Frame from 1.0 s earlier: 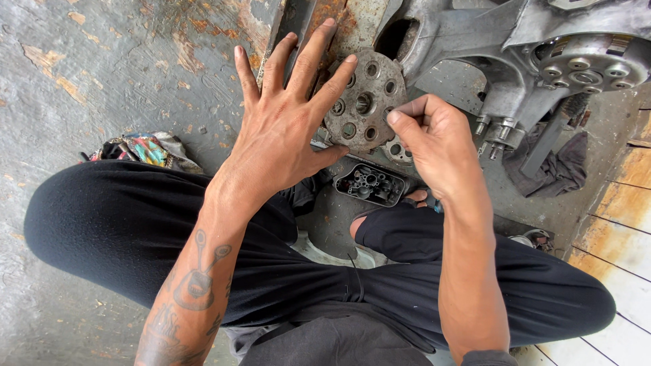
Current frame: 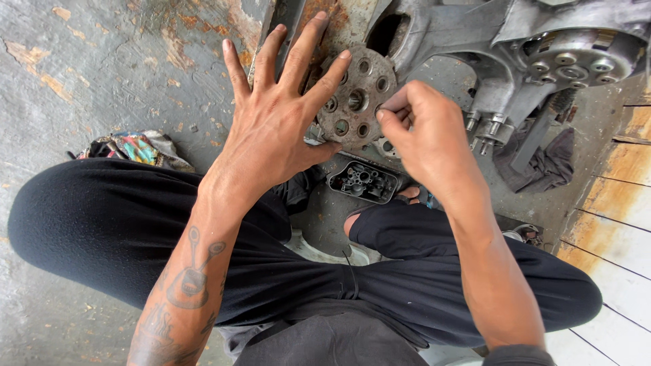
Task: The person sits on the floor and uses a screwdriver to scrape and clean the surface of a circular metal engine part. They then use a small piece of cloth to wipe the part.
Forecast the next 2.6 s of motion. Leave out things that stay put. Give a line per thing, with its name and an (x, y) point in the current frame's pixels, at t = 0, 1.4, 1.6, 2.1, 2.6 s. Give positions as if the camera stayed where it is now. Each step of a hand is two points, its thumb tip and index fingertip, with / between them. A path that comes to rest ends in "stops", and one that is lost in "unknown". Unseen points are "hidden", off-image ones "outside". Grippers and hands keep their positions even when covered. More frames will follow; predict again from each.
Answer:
left hand: (330, 151)/(349, 56) (354, 156)/(381, 64) (347, 152)/(388, 71) (344, 163)/(389, 61) (335, 153)/(336, 44)
right hand: (384, 114)/(388, 121) (389, 110)/(391, 121) (386, 110)/(392, 122) (385, 118)/(386, 130) (375, 115)/(379, 132)

